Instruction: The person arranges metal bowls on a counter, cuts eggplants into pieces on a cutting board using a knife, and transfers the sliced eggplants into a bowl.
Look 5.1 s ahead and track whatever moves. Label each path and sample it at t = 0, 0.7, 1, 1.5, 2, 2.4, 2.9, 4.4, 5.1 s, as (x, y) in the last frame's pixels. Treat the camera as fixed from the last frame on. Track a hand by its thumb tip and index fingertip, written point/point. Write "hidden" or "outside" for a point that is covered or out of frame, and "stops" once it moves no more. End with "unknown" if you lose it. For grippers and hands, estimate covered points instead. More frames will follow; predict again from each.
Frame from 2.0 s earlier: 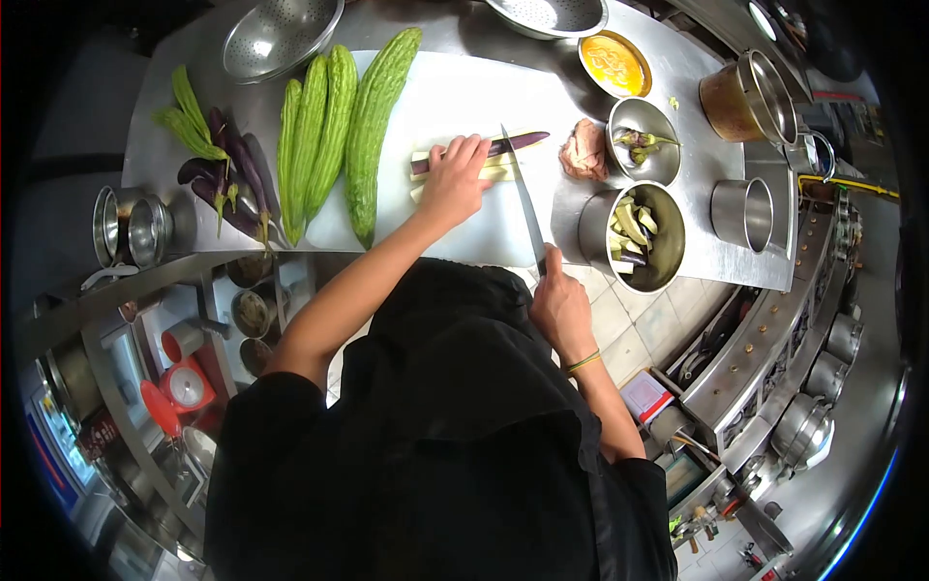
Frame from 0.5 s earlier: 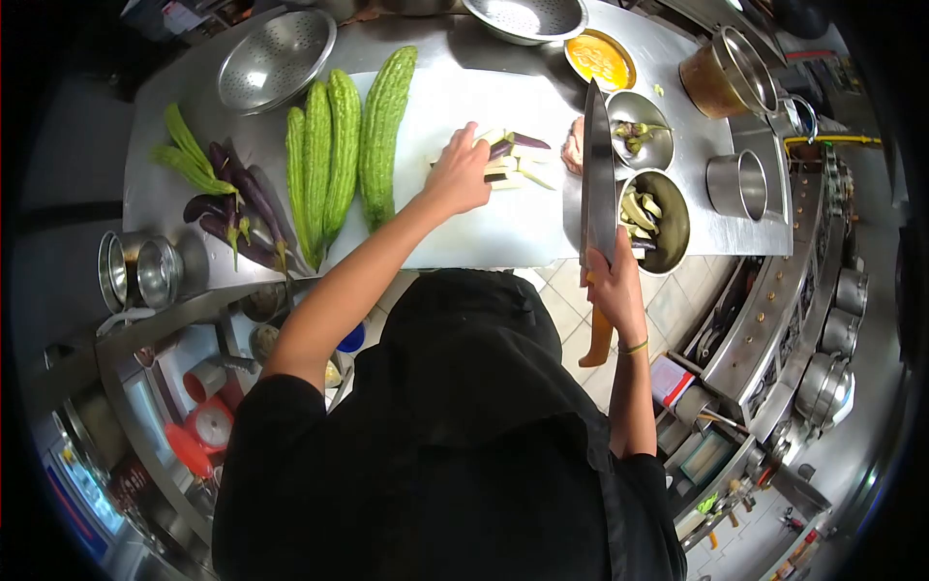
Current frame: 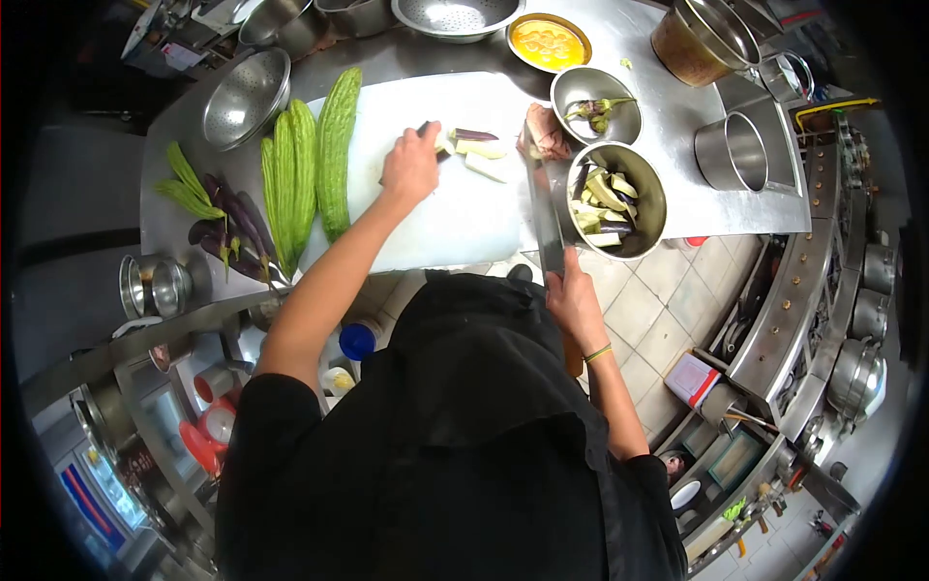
chef's knife with orange handle: (549, 235) (575, 254) (594, 269) (611, 259) (596, 278) (568, 270) (438, 250) (555, 230) (540, 211)
bunch of cut eggplant pieces: (425, 145) (624, 189) hidden hidden hidden hidden hidden hidden hidden
handful of eggplant tip pieces: (478, 151) (478, 151) (478, 151) (490, 158) (595, 143) hidden hidden hidden hidden
long purple eggplant: hidden hidden hidden hidden hidden (203, 235) (203, 230) (461, 197) (464, 192)
left hand: (428, 157)/(439, 128) (629, 213)/(619, 164) (506, 144)/(526, 103) (494, 177)/(507, 145) (608, 166)/(620, 128) (391, 124)/(395, 99) (229, 235)/(213, 226) (459, 199)/(479, 180) (462, 200)/(481, 183)
right hand: (551, 275)/(562, 255) (589, 297)/(596, 276) (616, 301)/(618, 283) (643, 276)/(635, 265) (634, 306)/(630, 295) (600, 308)/(598, 302) (462, 292)/(466, 284) (553, 239)/(548, 236) (538, 213)/(538, 213)

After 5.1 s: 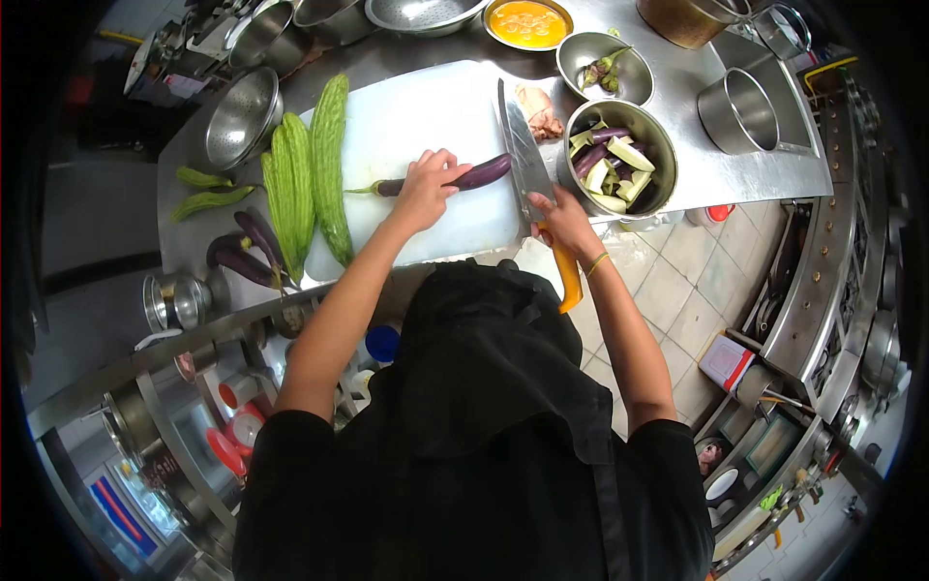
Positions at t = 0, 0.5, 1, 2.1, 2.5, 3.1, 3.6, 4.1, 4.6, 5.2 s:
chef's knife with orange handle: (534, 192) (525, 213) (511, 234) (487, 195) (488, 221) (466, 237) (498, 319) (575, 257) (556, 248) (547, 225)
long purple eggplant: (443, 179) (448, 185) (448, 187) (456, 165) (450, 172) (412, 186) (418, 179) (467, 159) (426, 186) (429, 186)
left hand: (453, 189)/(471, 170) (459, 191)/(462, 180) (466, 181)/(461, 165) (426, 185)/(426, 175) (425, 210)/(421, 208) (419, 213)/(420, 208) (419, 215)/(418, 206) (484, 158)/(482, 144) (469, 175)/(466, 155) (470, 156)/(468, 146)
right hand: (531, 193)/(533, 194) (525, 226)/(527, 225) (508, 248)/(506, 245) (479, 198)/(481, 202) (486, 233)/(491, 233) (462, 250)/(471, 249) (502, 338)/(505, 332) (572, 280)/(577, 285) (559, 266)/(558, 261) (552, 243)/(557, 233)

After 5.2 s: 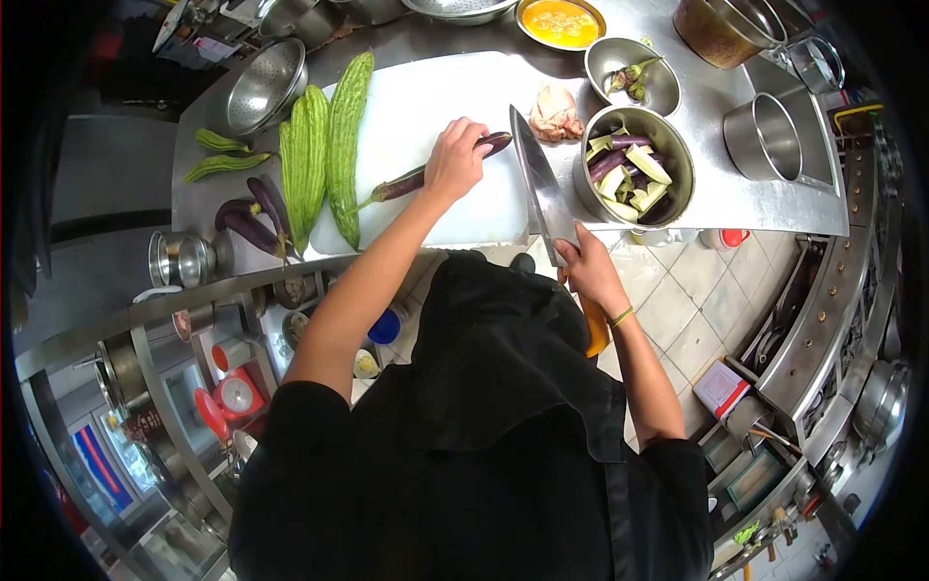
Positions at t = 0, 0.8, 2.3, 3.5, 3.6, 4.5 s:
chef's knife with orange handle: (556, 225) (522, 205) (512, 201) (453, 218) (448, 231) (457, 243)
long purple eggplant: (438, 170) (441, 171) (484, 152) (460, 155) (459, 157) (455, 150)
left hand: (486, 147)/(485, 136) (483, 153)/(488, 140) (482, 149)/(491, 140) (406, 185)/(404, 178) (404, 186)/(402, 181) (410, 187)/(409, 172)
right hand: (558, 243)/(565, 234) (518, 213)/(520, 205) (504, 208)/(504, 204) (445, 226)/(449, 227) (442, 246)/(448, 247) (470, 285)/(477, 273)

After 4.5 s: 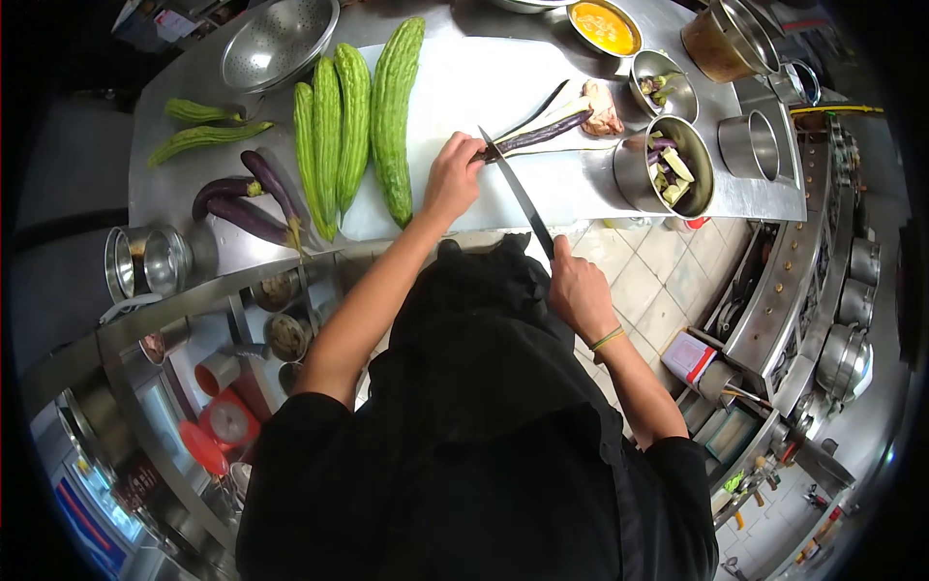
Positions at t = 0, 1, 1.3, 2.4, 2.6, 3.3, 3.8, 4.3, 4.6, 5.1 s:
chef's knife with orange handle: (539, 227) (576, 213) (649, 215) (611, 222) (609, 225) (592, 288) (592, 268) (578, 250) (566, 263) (547, 253)
eggplant stem end: (478, 155) (633, 67) hidden hidden hidden hidden hidden hidden hidden hidden
long eggplant strip: hidden (646, 135) (646, 135) (526, 182) (519, 194) (512, 196) (531, 183) (514, 192) (491, 197) (468, 198)
long eggplant strip: hidden (512, 174) (512, 174) (512, 174) (512, 174) (512, 174) (504, 167) (501, 139) stops
left hand: (479, 166)/(484, 151) (622, 77)/(626, 50) (536, 85)/(527, 51) (505, 238)/(517, 193) (501, 245)/(520, 209) (485, 219)/(485, 206) (489, 212)/(500, 179) (481, 220)/(493, 199) (477, 217)/(482, 202) (472, 222)/(474, 207)
right hand: (554, 268)/(561, 256) (595, 251)/(600, 236) (651, 256)/(653, 251) (623, 266)/(628, 263) (620, 271)/(626, 272) (615, 323)/(618, 317) (613, 315)/(618, 309) (587, 287)/(594, 274) (593, 309)/(596, 300) (578, 302)/(579, 292)

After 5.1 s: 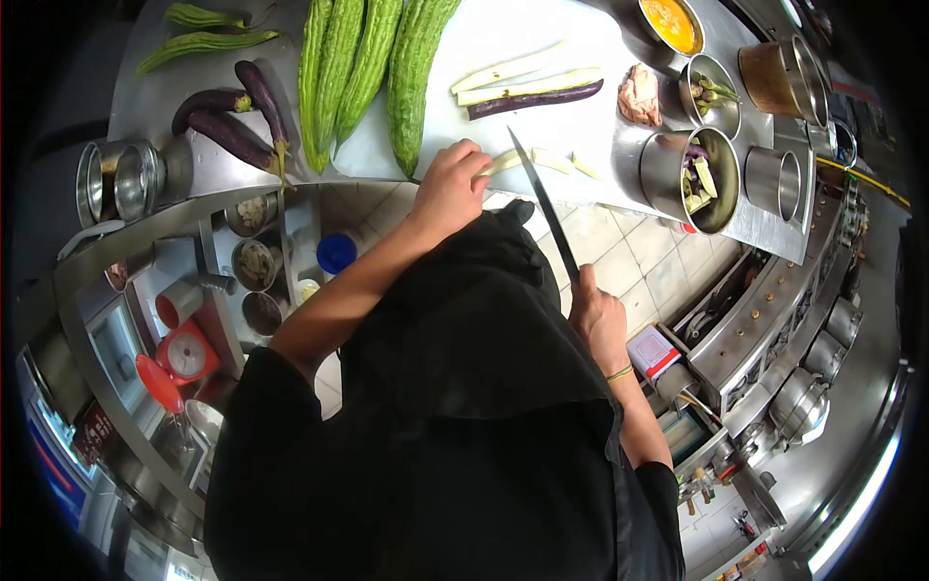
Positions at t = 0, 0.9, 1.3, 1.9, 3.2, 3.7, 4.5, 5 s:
chef's knife with orange handle: (557, 232) (649, 277) (653, 276) (666, 255) (631, 232) (600, 225) (561, 221) (548, 226)
long eggplant strip: (502, 161) (562, 151) (625, 170) hidden hidden hidden hidden hidden
long eggplant strip: (534, 99) (534, 99) (534, 99) (534, 99) (543, 113) (533, 133) (508, 136) (488, 138)
left hand: (485, 181)/(491, 165) (546, 156)/(558, 147) (609, 171)/(626, 164) (513, 163)/(531, 141) (524, 112)/(536, 93) (536, 134)/(559, 128) (488, 144)/(500, 133) (470, 152)/(480, 137)
right hand: (579, 291)/(582, 281) (645, 310)/(642, 298) (657, 310)/(656, 306) (678, 293)/(676, 281) (627, 278)/(638, 270) (605, 280)/(616, 272) (574, 278)/(585, 265) (572, 285)/(577, 271)

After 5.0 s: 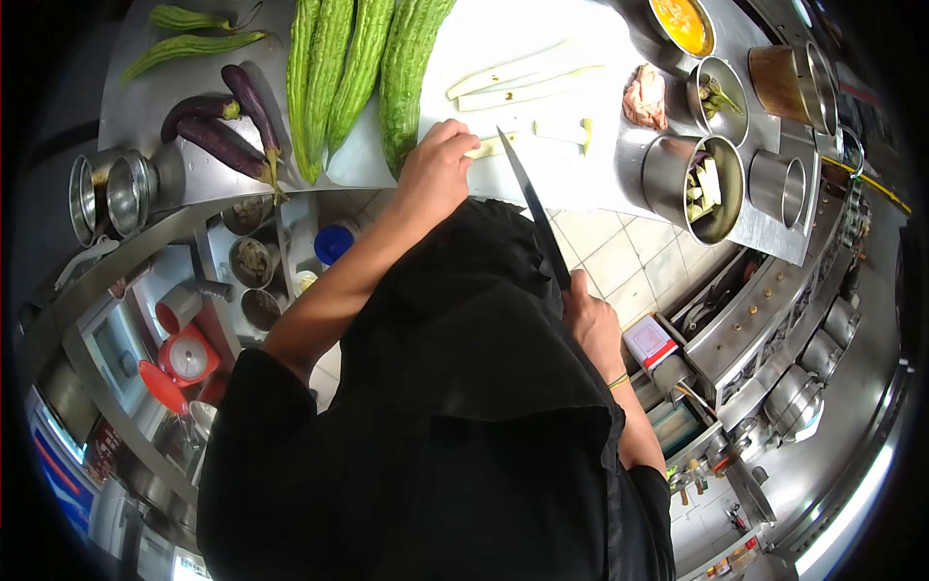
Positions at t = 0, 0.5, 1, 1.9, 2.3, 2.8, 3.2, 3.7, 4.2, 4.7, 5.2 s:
chef's knife with orange handle: (546, 237) (561, 252) (635, 286) (656, 270) (667, 280) (656, 255) (608, 228) (592, 214) (562, 237) (556, 238) (553, 237)
long eggplant strip: (486, 147) (510, 131) (586, 134) hidden hidden hidden hidden hidden hidden hidden hidden
long eggplant strip: (523, 92) (523, 92) (523, 92) (523, 92) (523, 92) (535, 95) (528, 151) (514, 158) (502, 156) (489, 153) (454, 174)
left hand: (467, 161)/(477, 147) (469, 149)/(497, 117) (564, 141)/(571, 137) (518, 142)/(536, 119) (613, 127)/(630, 100) (551, 102)/(558, 90) (538, 155)/(549, 148) (468, 149)/(482, 125) (468, 162)/(480, 155) (469, 167)/(478, 153) (442, 181)/(459, 162)
right hand: (569, 297)/(574, 283) (570, 296)/(564, 271) (624, 322)/(625, 311) (667, 308)/(667, 298) (675, 312)/(678, 303) (660, 302)/(665, 291) (624, 288)/(631, 274) (600, 272)/(609, 259) (578, 300)/(588, 289) (578, 298)/(584, 285) (570, 281)/(573, 261)

